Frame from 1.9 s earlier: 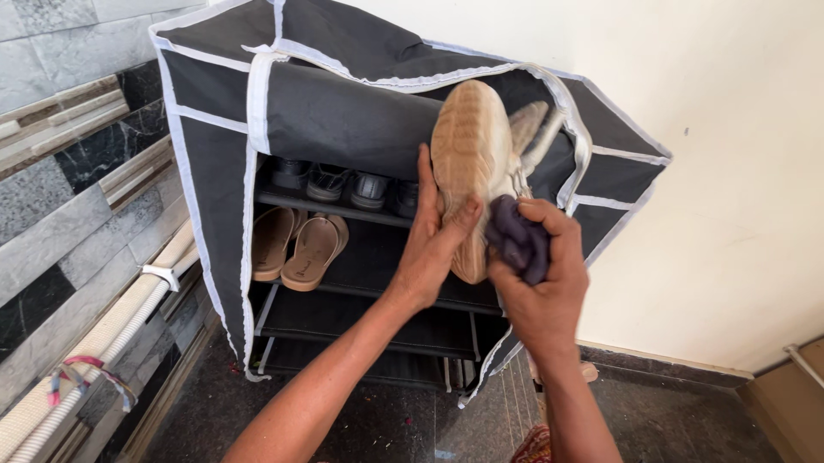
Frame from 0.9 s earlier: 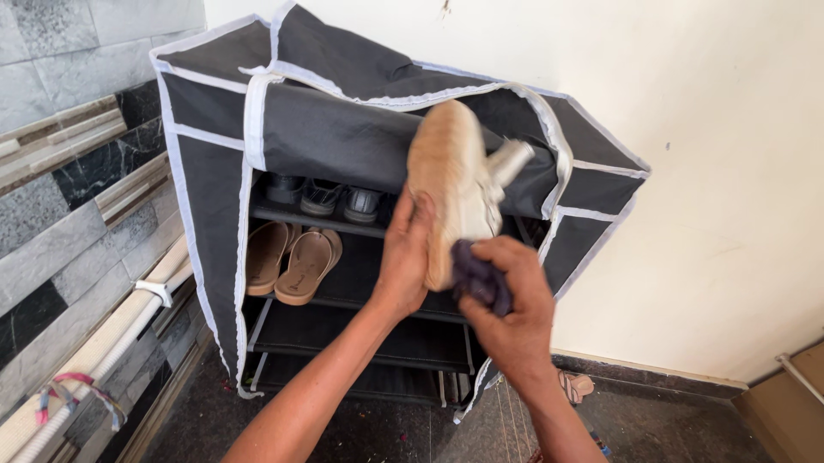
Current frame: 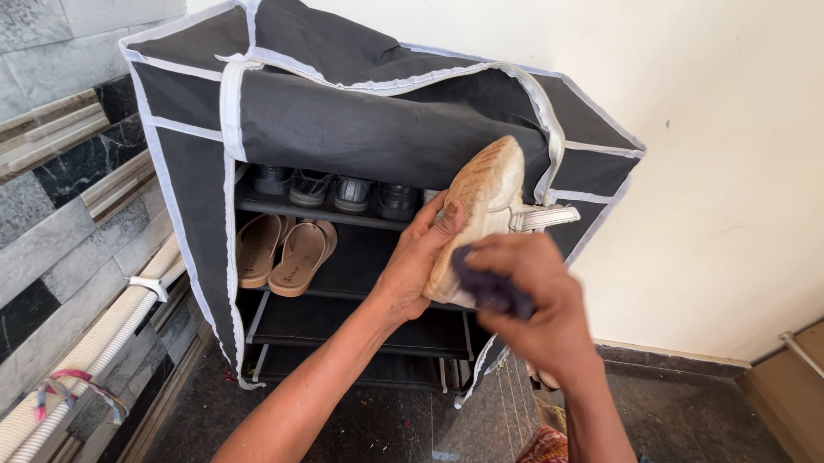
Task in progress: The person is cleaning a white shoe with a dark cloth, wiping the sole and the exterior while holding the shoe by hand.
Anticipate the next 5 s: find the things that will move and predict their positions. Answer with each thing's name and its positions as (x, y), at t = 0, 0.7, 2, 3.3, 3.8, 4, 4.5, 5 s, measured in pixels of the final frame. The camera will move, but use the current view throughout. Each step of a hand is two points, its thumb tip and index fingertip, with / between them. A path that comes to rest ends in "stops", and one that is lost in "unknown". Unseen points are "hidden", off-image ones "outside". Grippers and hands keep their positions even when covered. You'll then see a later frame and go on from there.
white sneaker with strap: (479, 219) (473, 221) (481, 243) (482, 286) (485, 267) (477, 267) (467, 263) (470, 257)
dark purple cloth: (489, 283) (458, 306) (522, 267) (550, 259) (558, 260) (503, 275) (564, 267) (526, 254)
left hand: (451, 207)/(460, 191) (441, 195)/(474, 194) (486, 291)/(462, 181) (496, 284)/(493, 217) (497, 305)/(485, 208) (494, 294)/(485, 205) (433, 226)/(472, 222) (436, 225)/(486, 243)
right hand: (487, 302)/(482, 249) (456, 337)/(441, 292) (508, 289)/(512, 250) (546, 267)/(561, 220) (545, 275)/(563, 230) (494, 290)/(487, 262) (526, 274)/(547, 231) (512, 265)/(528, 227)

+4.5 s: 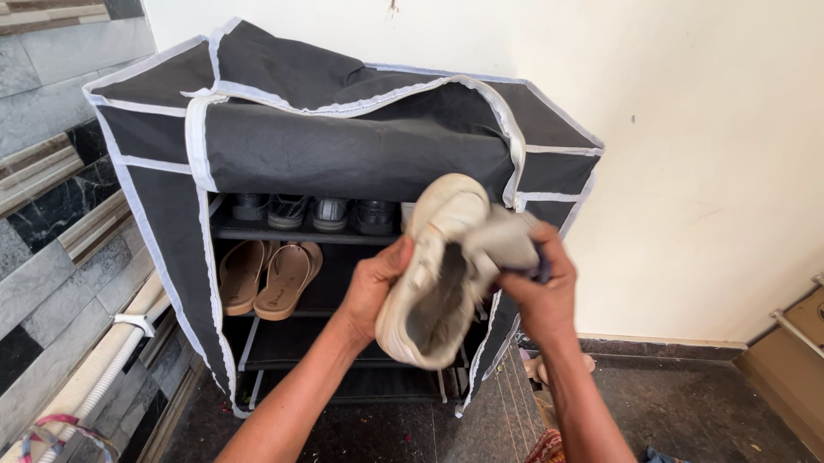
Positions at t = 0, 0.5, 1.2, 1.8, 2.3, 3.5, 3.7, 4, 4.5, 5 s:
white sneaker with strap: (440, 270) (442, 263) (422, 270) (420, 270) (418, 267) (462, 292) (472, 306) (480, 311) (478, 308) (453, 282)
dark purple cloth: (536, 265) (495, 255) (510, 252) (500, 254) (473, 291) (552, 268) (558, 288) (624, 269) (568, 283) (511, 253)
left hand: (403, 237)/(443, 229) (404, 236)/(458, 248) (387, 250)/(446, 250) (391, 247)/(424, 244) (391, 262)/(428, 244) (450, 329)/(463, 213) (434, 328)/(478, 235) (452, 324)/(479, 242) (460, 317)/(469, 240) (446, 296)/(438, 210)
right hand: (500, 275)/(515, 231) (484, 268)/(493, 229) (493, 272)/(505, 229) (489, 269)/(498, 226) (461, 313)/(457, 274) (541, 281)/(543, 244) (541, 303)/(540, 262) (620, 278)/(640, 235) (550, 299)/(556, 251) (488, 271)/(506, 235)

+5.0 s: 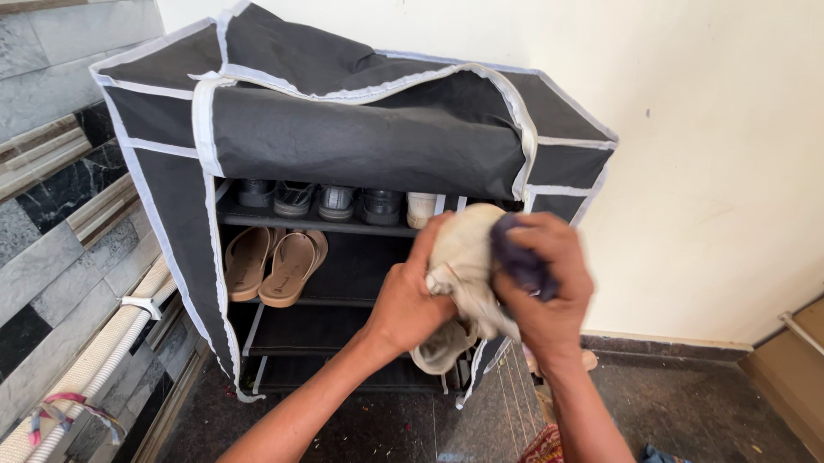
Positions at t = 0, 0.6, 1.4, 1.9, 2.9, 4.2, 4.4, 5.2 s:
white sneaker with strap: (461, 283) (476, 283) (467, 283) (477, 291) (457, 268) (430, 292) (429, 290) (422, 267)
dark purple cloth: (521, 255) (548, 229) (514, 269) (561, 246) (526, 254) (522, 253) (508, 261) (513, 256)
left hand: (454, 297)/(448, 210) (473, 316)/(473, 236) (472, 292)/(465, 226) (474, 298)/(474, 228) (419, 245)/(451, 235) (407, 250)/(441, 262) (410, 255)/(435, 260) (383, 237)/(427, 231)
right hand: (497, 272)/(517, 236) (534, 242)/(555, 210) (501, 289)/(511, 240) (534, 256)/(563, 218) (496, 257)/(513, 223) (497, 262)/(520, 225) (488, 269)/(507, 233) (499, 275)/(525, 225)

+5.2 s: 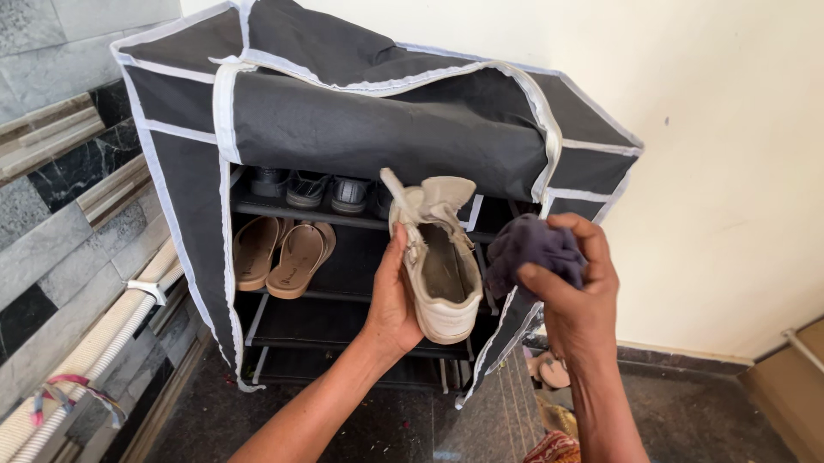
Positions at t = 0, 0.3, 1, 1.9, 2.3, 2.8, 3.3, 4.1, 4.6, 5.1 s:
white sneaker with strap: (438, 261) (451, 260) (455, 241) (478, 251) (468, 283) (477, 285) (442, 265) (442, 273) (432, 267) (450, 274)
dark purple cloth: (533, 255) (539, 251) (494, 284) (536, 255) (499, 270) (544, 242) (496, 269) (512, 261) (476, 279) (506, 263)
left hand: (400, 228)/(443, 224) (436, 253)/(447, 232) (453, 266)/(417, 206) (476, 296)/(434, 216) (468, 284)/(458, 245) (453, 277)/(475, 268) (412, 251)/(442, 248) (415, 251)/(451, 258) (406, 248)/(437, 254) (438, 279)/(447, 243)
right hand: (518, 273)/(547, 224) (539, 254)/(562, 221) (477, 297)/(495, 266) (525, 250)/(540, 229) (495, 281)/(503, 255) (537, 247)/(547, 225) (488, 269)/(502, 246) (504, 256)/(516, 231) (454, 296)/(482, 256) (496, 260)/(508, 239)

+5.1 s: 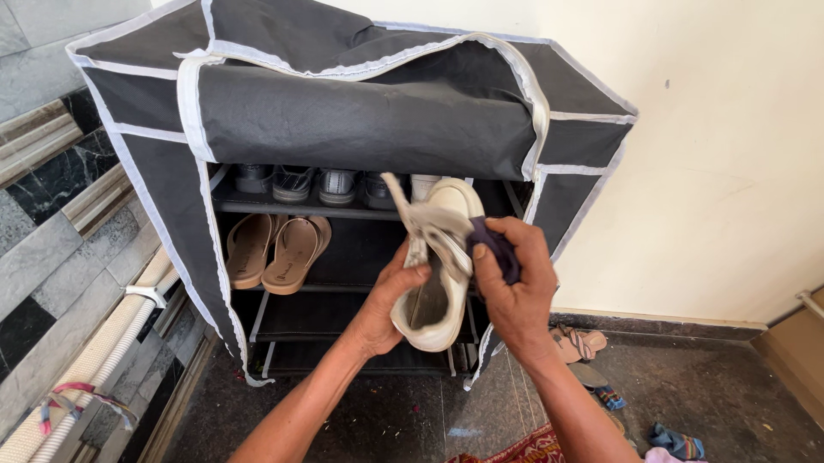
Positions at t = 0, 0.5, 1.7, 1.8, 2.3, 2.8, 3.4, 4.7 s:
white sneaker with strap: (438, 264) (455, 287) (460, 289) (462, 295) (455, 294) (464, 283) (400, 256) (443, 296)
dark purple cloth: (493, 250) (506, 247) (515, 236) (518, 241) (482, 263) (466, 276) (446, 293) (459, 274)
left hand: (423, 271)/(434, 231) (456, 315)/(421, 225) (476, 329)/(442, 241) (481, 329)/(445, 240) (462, 335)/(441, 241) (472, 322)/(451, 237) (369, 245)/(418, 245) (426, 316)/(447, 271)
right hand: (483, 247)/(494, 224) (492, 267)/(494, 237) (499, 260)/(500, 225) (499, 251)/(505, 220) (477, 279)/(466, 252) (486, 256)/(485, 230) (427, 302)/(434, 273) (455, 287)/(453, 261)

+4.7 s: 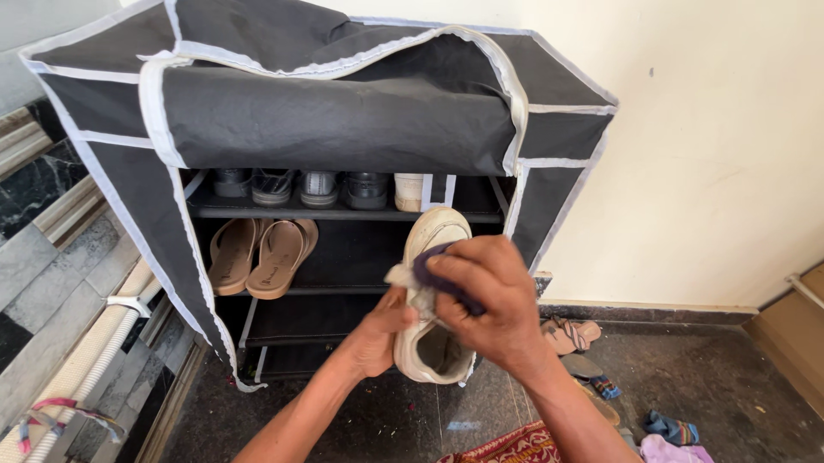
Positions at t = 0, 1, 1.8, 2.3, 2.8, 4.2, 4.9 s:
white sneaker with strap: (433, 296) (421, 273) (411, 273) (395, 262) (417, 290) (400, 283) (396, 272)
dark purple cloth: (445, 275) (511, 295) (503, 338) (536, 283) (455, 229) (460, 263) (443, 260)
left hand: (415, 318)/(437, 270) (432, 312)/(403, 235) (449, 336)/(365, 229) (409, 307)/(390, 235) (402, 271)/(416, 259) (373, 243)/(431, 269) (362, 238)/(409, 246)
right hand: (442, 288)/(438, 262) (512, 319)/(488, 287) (482, 351)/(462, 290) (524, 287)/(522, 240) (436, 243)/(444, 203) (435, 291)/(431, 258) (426, 276)/(438, 238)

